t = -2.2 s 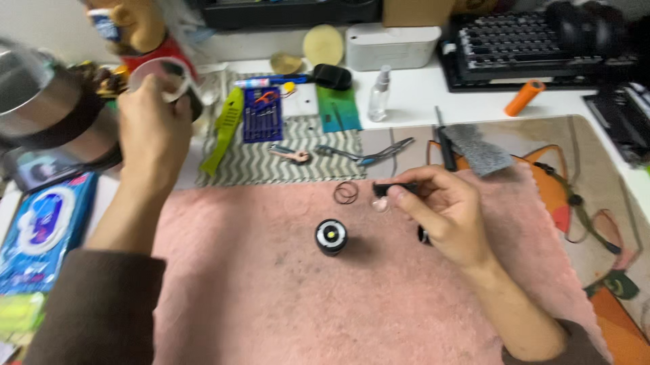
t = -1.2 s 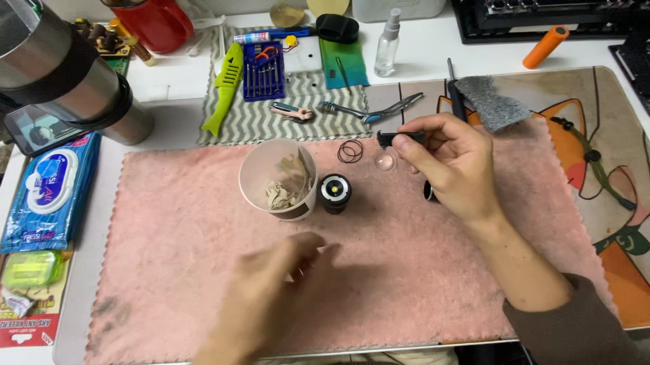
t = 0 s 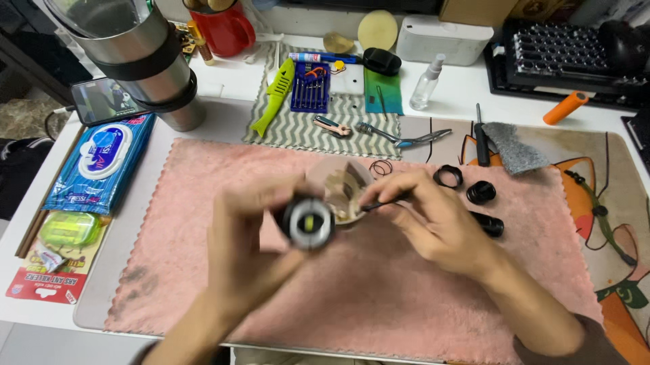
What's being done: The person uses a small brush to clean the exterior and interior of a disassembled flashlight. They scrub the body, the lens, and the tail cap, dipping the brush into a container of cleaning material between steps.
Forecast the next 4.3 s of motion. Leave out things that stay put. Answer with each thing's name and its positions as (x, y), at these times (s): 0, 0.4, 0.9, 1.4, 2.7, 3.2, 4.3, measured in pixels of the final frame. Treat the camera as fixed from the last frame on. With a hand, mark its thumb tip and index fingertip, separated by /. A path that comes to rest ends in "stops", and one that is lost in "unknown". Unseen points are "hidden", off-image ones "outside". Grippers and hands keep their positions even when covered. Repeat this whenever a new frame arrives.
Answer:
black flashlight body: (303, 220) (347, 157) (343, 162) (340, 165) (340, 169) stops
small black brush: (386, 201) (433, 185) (385, 181) (377, 173) (366, 183) (371, 175) (381, 189)
left hand: (338, 241)/(291, 191) (366, 193)/(355, 133) (355, 195)/(361, 141) (352, 197)/(358, 142) (349, 197)/(354, 148) (350, 196)/(355, 151) (340, 180)/(355, 155)
right hand: (383, 210)/(379, 204) (425, 193)/(431, 180) (391, 182)/(390, 175) (388, 176)/(388, 166) (378, 181)/(378, 174) (378, 179)/(380, 173) (378, 189)/(373, 188)

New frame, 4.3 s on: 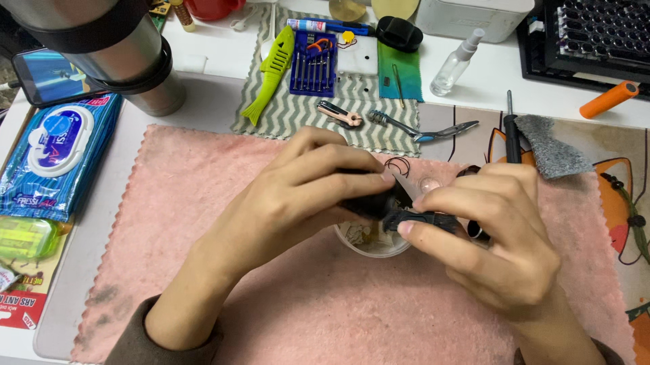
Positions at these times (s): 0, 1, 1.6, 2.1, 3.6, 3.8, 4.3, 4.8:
black flashlight body: (366, 195) (353, 196) (329, 178) (366, 186) (366, 183) (366, 183) (364, 168) (351, 179)
small black brush: (419, 221) (401, 232) (392, 208) (402, 236) (416, 217) (422, 215) (402, 213) (388, 218)
left hand: (365, 208)/(387, 176) (371, 237)/(371, 184) (373, 223)/(339, 154) (377, 234)/(357, 163) (358, 200)/(356, 136) (354, 192)/(355, 124) (347, 169)/(346, 86) (330, 157)/(357, 84)
right hand: (415, 220)/(408, 219) (405, 226)/(394, 214) (400, 216)/(407, 205) (415, 233)/(418, 227) (451, 208)/(436, 208) (444, 195)/(437, 204) (423, 193)/(412, 205) (407, 202)/(400, 210)

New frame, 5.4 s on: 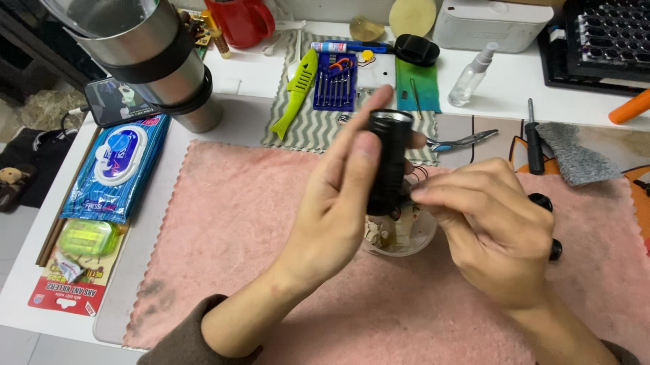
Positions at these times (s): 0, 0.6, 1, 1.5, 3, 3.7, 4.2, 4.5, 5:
black flashlight body: (385, 162) (386, 166) (381, 162) (382, 158) (396, 170) (385, 167) (379, 162) (391, 163) (381, 160)
small black brush: (408, 195) (413, 206) (408, 197) (410, 195) (417, 215) (425, 197) (430, 200) (423, 203) (434, 191)
left hand: (372, 147)/(389, 93) (380, 141)/(387, 130) (357, 128)/(407, 99) (365, 129)/(402, 90) (376, 149)/(424, 129) (366, 143)/(403, 109) (386, 151)/(407, 114) (385, 151)/(410, 106) (361, 141)/(397, 99)
right hand: (422, 200)/(416, 201) (436, 201)/(424, 202) (432, 200)/(421, 198) (425, 199)/(418, 195) (446, 202)/(446, 203) (434, 189)/(435, 184) (429, 192)/(429, 186) (424, 200)/(424, 192) (427, 195)/(428, 185)

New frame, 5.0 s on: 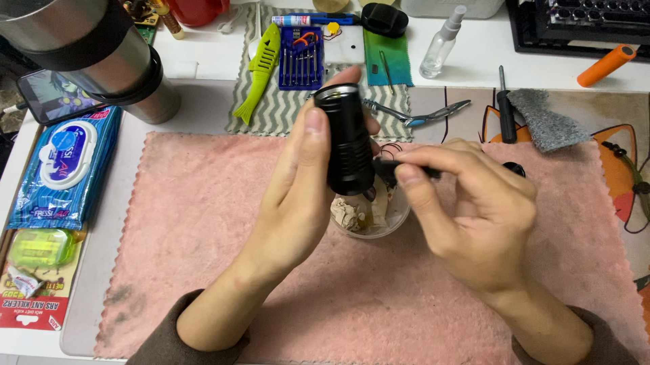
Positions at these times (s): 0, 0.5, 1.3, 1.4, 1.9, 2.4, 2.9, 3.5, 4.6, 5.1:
small black brush: (404, 169) (412, 164) (400, 176) (409, 162) (404, 177) (397, 183) (396, 181) (400, 169) (398, 193) (412, 179)
left hand: (319, 119)/(359, 71) (372, 148)/(357, 62) (345, 139)/(343, 69) (339, 136)/(340, 66) (366, 146)/(360, 68) (344, 136)/(350, 64) (358, 144)/(356, 66) (333, 129)/(346, 60) (355, 143)/(367, 71) (318, 117)/(372, 87)
right hand: (398, 174)/(398, 163) (411, 169)/(405, 158) (400, 171)/(399, 158) (405, 169)/(402, 157) (400, 175)/(397, 164) (398, 173)/(395, 169) (397, 180)/(395, 168) (396, 176)/(396, 166) (398, 184)/(401, 175) (416, 185)/(421, 169)

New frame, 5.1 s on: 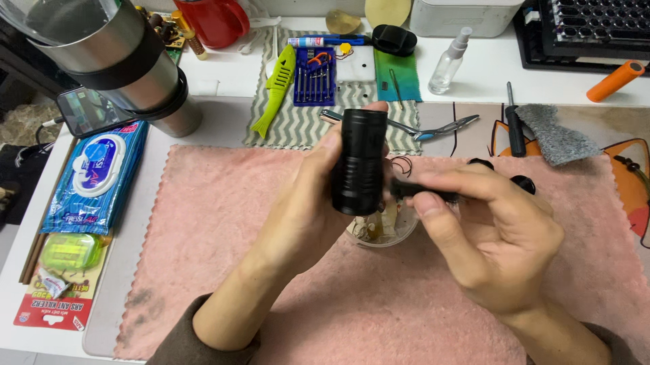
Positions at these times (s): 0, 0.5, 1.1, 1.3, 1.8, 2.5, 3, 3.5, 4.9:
small black brush: (419, 191) (414, 200) (410, 185) (400, 188) (408, 178) (410, 185) (411, 179) (410, 183) (395, 198)
left hand: (332, 133)/(382, 105) (347, 148)/(390, 109) (346, 148)/(380, 105) (345, 147)/(379, 101) (355, 150)/(371, 94) (357, 150)/(374, 97) (384, 169)/(385, 98) (355, 150)/(376, 93) (369, 160)/(381, 105)
right hand: (423, 196)/(428, 181) (415, 204)/(430, 188) (409, 192)/(420, 180) (408, 195)/(417, 183) (411, 182)/(419, 169) (410, 188)/(418, 174) (412, 182)/(417, 172) (408, 189)/(415, 176) (399, 204)/(404, 196)

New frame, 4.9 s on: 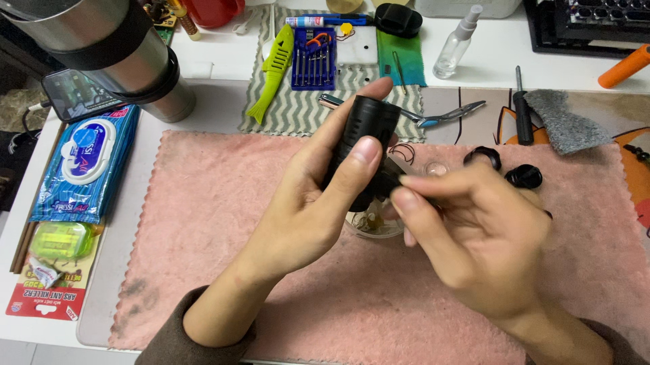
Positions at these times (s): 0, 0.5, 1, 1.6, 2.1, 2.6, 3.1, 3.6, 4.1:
black flashlight body: (363, 151) (364, 148) (370, 159) (374, 149) (374, 156) (374, 152) (382, 157) (379, 154) (367, 153)
small black brush: (400, 188) (410, 177) (405, 177) (419, 164) (415, 170) (413, 178) (410, 181) (407, 181) (402, 173)
left hand: (373, 145)/(387, 85) (351, 134)/(364, 68) (411, 188)/(388, 76) (392, 169)/(375, 75) (397, 169)/(395, 94) (390, 162)/(391, 136) (363, 137)/(399, 97) (385, 158)/(394, 91) (388, 166)/(396, 100)
right hand: (404, 194)/(410, 185) (418, 183)/(429, 177) (417, 181)/(427, 171) (430, 169)/(433, 163) (424, 174)/(428, 167) (424, 179)/(429, 173) (420, 182)/(427, 172) (418, 180)/(423, 170) (416, 181)/(421, 170)

